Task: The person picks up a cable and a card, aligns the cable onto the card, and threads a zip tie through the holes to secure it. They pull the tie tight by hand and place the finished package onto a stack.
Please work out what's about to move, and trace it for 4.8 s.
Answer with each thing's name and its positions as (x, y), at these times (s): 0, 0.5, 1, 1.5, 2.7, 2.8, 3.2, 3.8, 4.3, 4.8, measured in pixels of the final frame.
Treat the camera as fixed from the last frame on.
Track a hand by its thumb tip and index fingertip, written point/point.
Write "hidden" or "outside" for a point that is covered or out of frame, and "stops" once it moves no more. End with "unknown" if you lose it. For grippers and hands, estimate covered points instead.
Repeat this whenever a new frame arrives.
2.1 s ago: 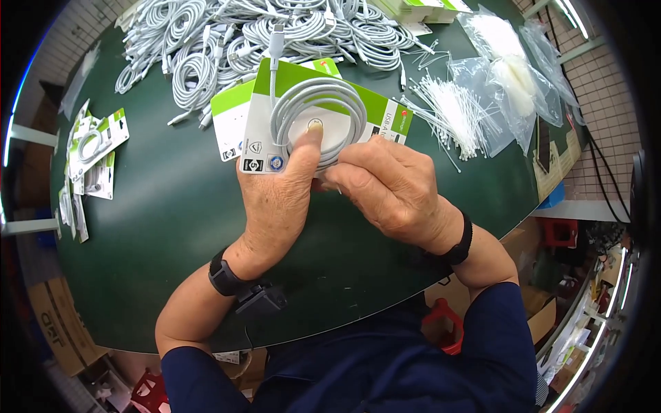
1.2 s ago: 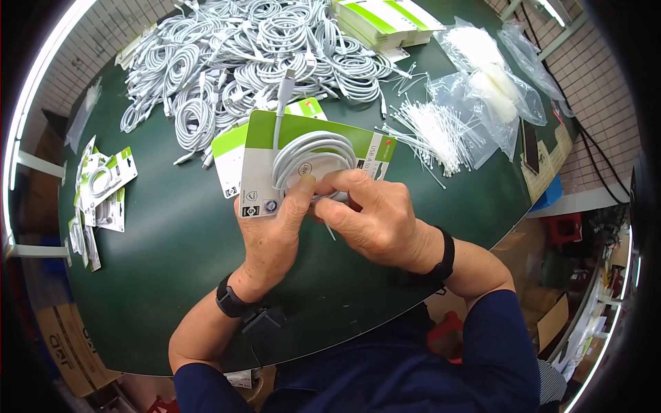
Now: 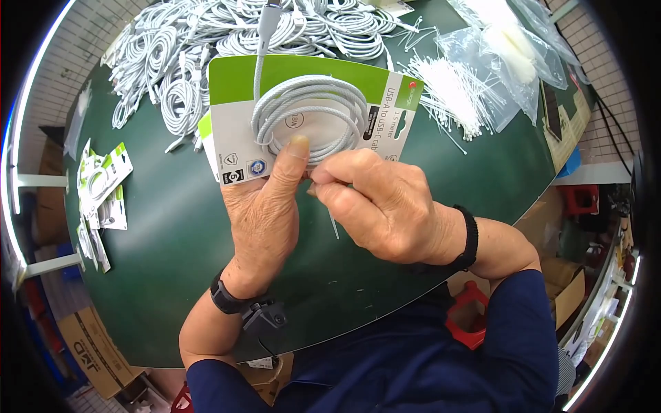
green and white packaging card: (312, 118) (311, 117) (314, 117) (314, 119) (320, 126) (323, 127) (323, 128) (324, 128) (317, 128) (320, 124)
coiled white USB cable: (309, 121) (311, 125) (311, 124) (310, 127) (318, 130) (319, 128) (319, 131) stops
white zip tie: (332, 217) (329, 227) (327, 234) (320, 236) (339, 165) (344, 134) (338, 125) (339, 159) (334, 164) (335, 164)
left hand: (299, 142)/(270, 105) (298, 144)/(271, 108) (300, 144)/(274, 107) (300, 142)/(278, 110) (311, 151)/(293, 121) (313, 148)/(299, 121) (316, 152)/(305, 122) (310, 156)/(299, 128) (309, 152)/(304, 135) (312, 147)/(305, 129)
right hand: (330, 194)/(331, 188) (322, 205)/(328, 202) (325, 223)/(326, 218) (324, 229)/(324, 223) (333, 164)/(340, 155) (337, 155)/(345, 141) (336, 147)/(343, 143) (333, 174)/(337, 168) (330, 185)/(327, 176) (331, 184)/(329, 175)

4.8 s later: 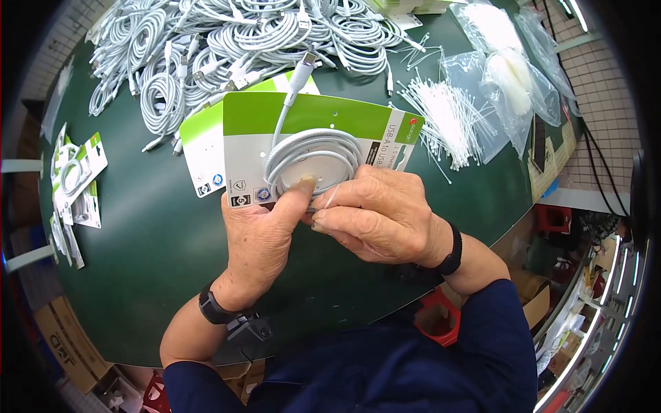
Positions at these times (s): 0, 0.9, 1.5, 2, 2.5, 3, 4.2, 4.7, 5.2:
green and white packaging card: (317, 153) (314, 153) (316, 143) (309, 145) (277, 128) (310, 147) (320, 149) (314, 145) (285, 138)
coiled white USB cable: (313, 165) (309, 165) (308, 157) (298, 164) (259, 154) (289, 174) (290, 179) (286, 169) (267, 153)
white zip tie: (329, 199) (322, 202) (354, 174) (337, 215) (307, 254) (331, 268) (329, 258) (331, 259) (304, 250)
left hand: (307, 179)/(301, 155) (303, 178)/(293, 153) (309, 180)/(302, 144) (296, 182)/(284, 138) (261, 180)/(244, 131) (293, 204)/(287, 158) (297, 200)/(275, 147) (290, 188)/(267, 142) (272, 174)/(257, 139)
right hand: (322, 217)/(323, 214) (327, 217)/(317, 212) (345, 187)/(342, 187) (337, 219)/(328, 236) (337, 290)/(331, 278) (311, 248)/(299, 223) (311, 249)/(306, 211) (312, 235)/(304, 215) (314, 242)/(321, 261)

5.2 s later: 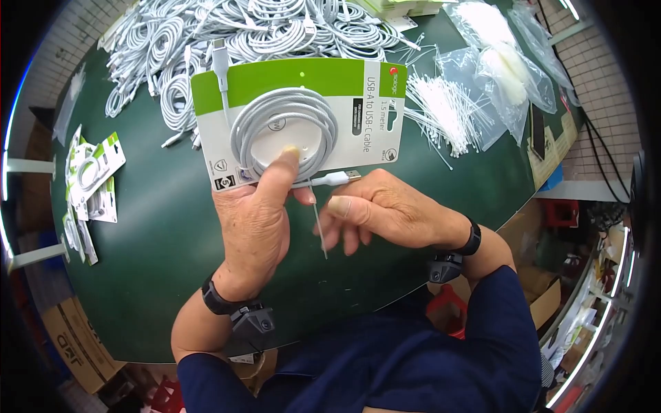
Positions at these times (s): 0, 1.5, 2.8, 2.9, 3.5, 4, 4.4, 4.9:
green and white packaging card: (299, 121) (309, 133) (299, 140) (302, 139) (316, 130) (320, 129) stops
coiled white USB cable: (284, 134) (313, 142) (312, 148) (317, 148) (327, 140) stops
white zip tie: (317, 219) (367, 175) hidden hidden (337, 180) (333, 184) (330, 188) (334, 193)
left hand: (289, 150)/(275, 123) (316, 164)/(324, 150) (312, 181)/(318, 154) (317, 179)/(321, 149) (321, 168)/(330, 149) (319, 165)/(328, 145) (317, 164)/(326, 146) (318, 164)/(329, 155)
right hand: (326, 212)/(333, 235) (335, 173)/(334, 164) (356, 163)/(358, 149) (356, 163)/(363, 146) (343, 170)/(339, 165) (347, 187)/(320, 194) (345, 203)/(322, 209) (347, 202)/(326, 211)

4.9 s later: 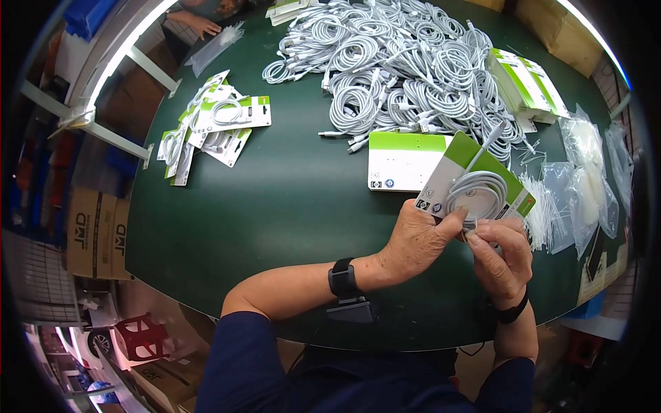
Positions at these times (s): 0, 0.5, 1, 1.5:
left hand: (465, 208)/(468, 206) (463, 213)/(466, 196) (464, 206)/(465, 184) (462, 203)/(459, 178)
right hand: (469, 243)/(469, 237) (475, 240)/(475, 236) (473, 247)/(479, 242) (479, 243)/(485, 236)

